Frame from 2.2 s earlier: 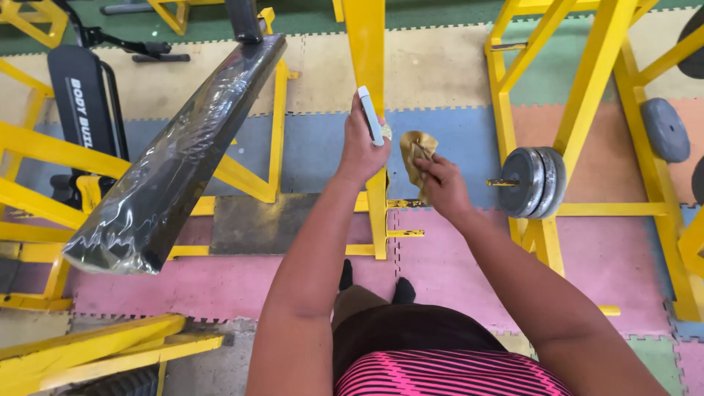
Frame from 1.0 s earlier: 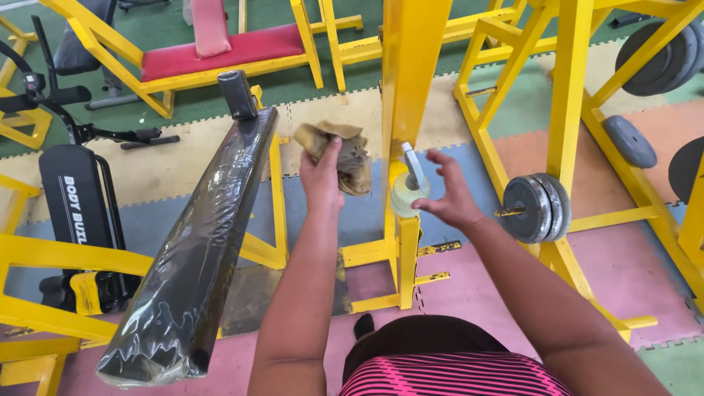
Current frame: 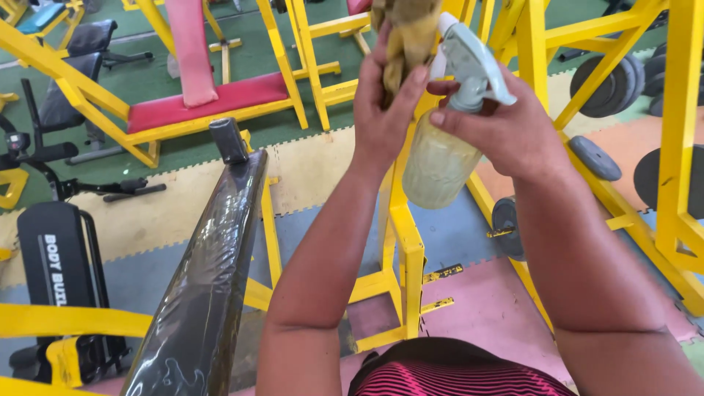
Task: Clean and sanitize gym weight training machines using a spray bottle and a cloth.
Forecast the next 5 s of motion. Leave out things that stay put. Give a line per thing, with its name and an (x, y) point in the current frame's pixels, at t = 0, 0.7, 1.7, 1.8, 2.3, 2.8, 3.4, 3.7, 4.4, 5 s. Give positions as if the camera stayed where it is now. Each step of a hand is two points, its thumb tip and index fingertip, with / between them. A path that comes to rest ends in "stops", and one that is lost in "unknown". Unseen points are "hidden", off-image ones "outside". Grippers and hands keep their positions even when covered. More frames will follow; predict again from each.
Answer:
translucent spray bottle with pale blue trigger: (454, 126) (399, 132) (372, 109) (376, 109) (365, 121) (384, 120) (401, 113) (405, 117) (410, 117) (375, 122)
tan cleaning cloth: (405, 38) hidden (344, 45) (353, 34) (346, 57) (346, 48) (374, 58) (360, 122) (359, 135) (359, 145)
left hand: (423, 69)/(404, 39) (383, 9)/(376, 6) (352, 57)/(330, 19) (356, 44)/(334, 2) (361, 87)/(342, 45) (348, 57)/(346, 34) (366, 70)/(355, 20) (363, 147)/(353, 114) unknown
right hand: (440, 115)/(445, 72) (378, 111)/(388, 49) (348, 62)/(356, 48) (356, 63)/(364, 49) (346, 80)/(351, 51) (370, 79)/(374, 62) (398, 70)/(407, 54) (392, 80)/(401, 54) (393, 87)/(397, 53) (359, 105)/(349, 53)

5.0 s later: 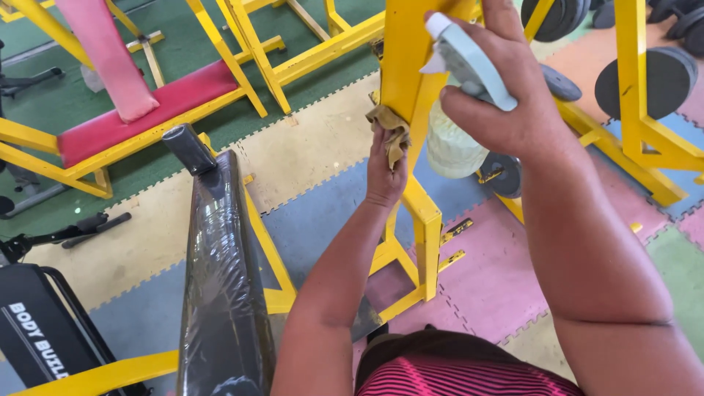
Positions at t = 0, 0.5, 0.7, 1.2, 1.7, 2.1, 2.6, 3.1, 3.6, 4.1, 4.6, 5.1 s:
translucent spray bottle with pale blue trigger: (462, 110) (435, 165) (423, 157) (413, 147) (430, 144) (422, 182) (428, 184) (419, 222) (423, 206) (453, 183) (496, 181) (476, 195)
tan cleaning cloth: (391, 132) (433, 30) (401, 57) (392, 105) (436, 45) (401, 154) (404, 110) (393, 159) (389, 140) (385, 130) (381, 163) (408, 174)
left hand: (403, 146)/(400, 125) (428, 38)/outside (404, 89)/(399, 45) (415, 133)/(401, 98) (426, 63)/(424, 20) (409, 165)/(403, 142) (414, 132)/(405, 103) (392, 153)/(399, 156) (396, 146)/(405, 148) (394, 133)/(404, 135) (391, 162)/(397, 165) (418, 178)/(409, 174)
right hand: (453, 94)/(441, 26) (430, 145)/(431, 98) (419, 133)/(421, 96) (411, 114)/(415, 87) (433, 118)/(430, 88) (414, 158)/(415, 134) (419, 164)/(418, 144) (406, 192)/(411, 180) (411, 182)/(415, 169) (439, 168)/(432, 151) (477, 168)/(466, 154) (457, 186)/(441, 163)

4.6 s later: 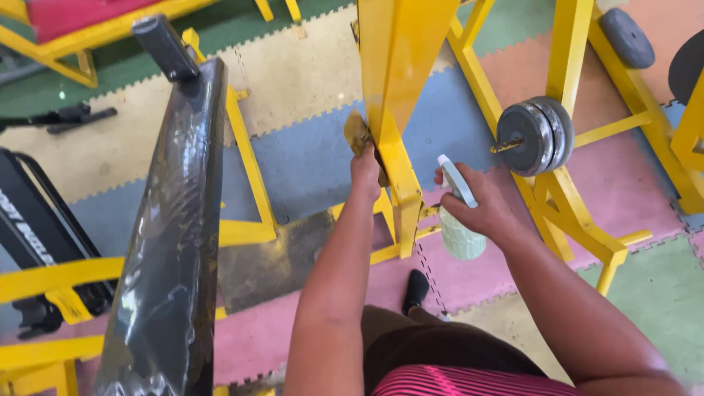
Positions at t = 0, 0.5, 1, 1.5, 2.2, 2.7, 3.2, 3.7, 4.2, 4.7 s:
translucent spray bottle with pale blue trigger: (461, 215) (439, 217) (441, 220) (440, 225) (447, 224) (537, 198) (539, 194) (543, 199) (527, 198) (526, 204)
tan cleaning cloth: (360, 137) (381, 162) (379, 175) (392, 146) (404, 196) (406, 175) (480, 192) (452, 201) (455, 187) (451, 183)
left hand: (369, 141)/(378, 143) (390, 172)/(384, 162) (387, 185)/(387, 179) (388, 166)/(374, 143) (410, 219)/(394, 191) (423, 184)/(414, 158) (479, 213)/(466, 192) (468, 210)/(460, 187) (451, 186)/(448, 173) (457, 190)/(452, 178)
right hand: (444, 194)/(439, 171) (421, 202)/(412, 169) (423, 208)/(411, 173) (423, 210)/(416, 178) (434, 210)/(423, 184) (522, 185)/(504, 160) (524, 187)/(504, 166) (529, 194)/(509, 175) (516, 195)/(498, 177) (513, 201)/(496, 182)

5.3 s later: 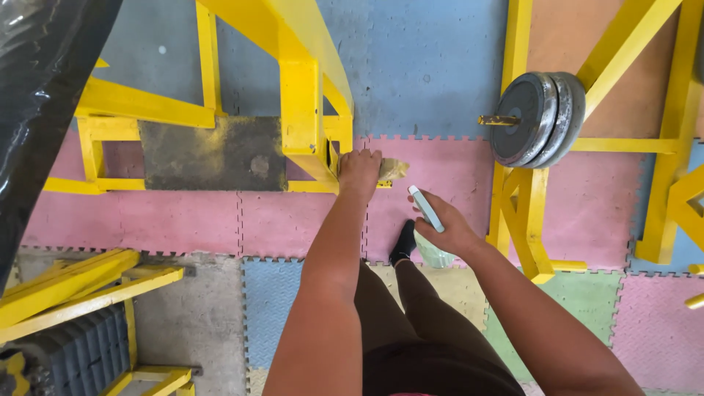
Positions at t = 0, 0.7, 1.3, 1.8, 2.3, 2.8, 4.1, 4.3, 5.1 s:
translucent spray bottle with pale blue trigger: (431, 231) (465, 194) (499, 126) (482, 30) outside outside outside outside outside
tan cleaning cloth: (383, 169) (388, 138) (318, 75) (408, 35) outside outside hidden hidden outside
left hand: (372, 171)/(376, 164) (376, 144)/(367, 124) (367, 104)/(332, 42) (397, 25)/outside outside outside outside outside outside
right hand: (419, 225)/(414, 194) (451, 183)/(443, 145) (475, 113)/(457, 73) (463, 37)/outside outside outside unknown

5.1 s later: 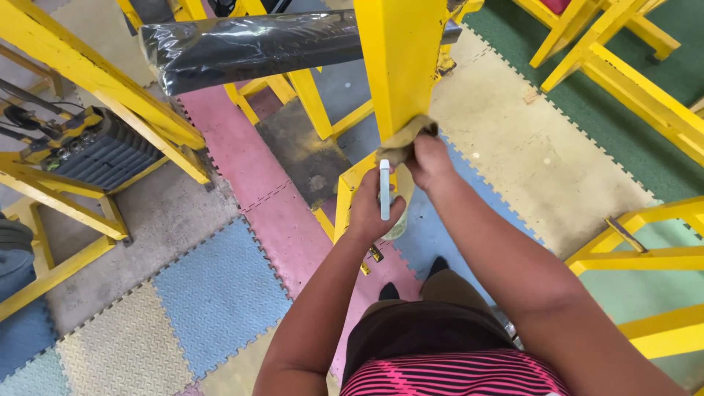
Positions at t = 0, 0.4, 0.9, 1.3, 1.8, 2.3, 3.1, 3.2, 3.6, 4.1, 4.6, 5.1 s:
translucent spray bottle with pale blue trigger: (388, 202) (404, 194) (480, 173) (505, 176) (499, 174) (492, 166) (446, 136) (441, 142) (423, 168) (387, 155) (355, 98) (320, 106)
tan cleaning cloth: (407, 137) (460, 95) (453, 147) (463, 151) (468, 156) (463, 158) (418, 151) (409, 153) (399, 163) (378, 144) (309, 45) (262, 89)
left hand: (400, 198)/(390, 170) (417, 190)/(403, 162) (484, 172)/(465, 147) (502, 169)/(484, 149) (499, 166)/(479, 151) (494, 161)/(476, 142) (448, 132)/(427, 120) (442, 137)/(420, 127) (424, 160)/(396, 155) (392, 150)/(356, 141) (359, 93)/(324, 92) (318, 101)/(284, 106)
right hand: (411, 136)/(403, 124) (460, 100)/(459, 87) (460, 151)/(445, 137) (457, 159)/(452, 146) (466, 168)/(458, 149) (461, 170)/(452, 149) (427, 164)/(413, 155) (418, 165)/(404, 154) (402, 177)/(388, 165) (372, 155)/(357, 141) (326, 53)/(311, 41) (266, 80)/(264, 92)

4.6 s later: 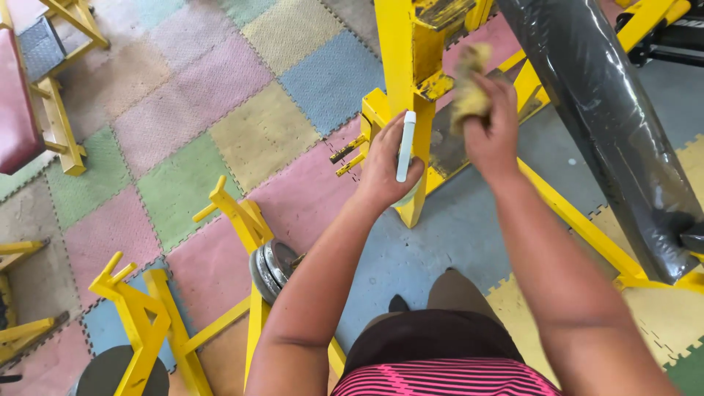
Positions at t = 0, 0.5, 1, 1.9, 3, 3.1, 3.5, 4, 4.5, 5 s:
translucent spray bottle with pale blue trigger: (405, 157) (384, 113) (392, 73) (384, 62) (387, 61) (390, 63) (397, 54) stops
tan cleaning cloth: (471, 88) (405, 43) (400, 12) outside outside outside outside outside outside outside
left hand: (413, 162)/(405, 116) (394, 112)/(373, 69) (398, 76)/(376, 29) (392, 65)/(366, 18) (393, 68)/(372, 32) (394, 67)/(374, 31) (403, 61)/(381, 24) stops
right hand: (470, 115)/(474, 88) (422, 47)/(400, 46) (415, 17)/(396, 16) outside (386, 11)/(361, 6) (395, 12)/(369, 9) (398, 2)/(373, 5) outside outside outside

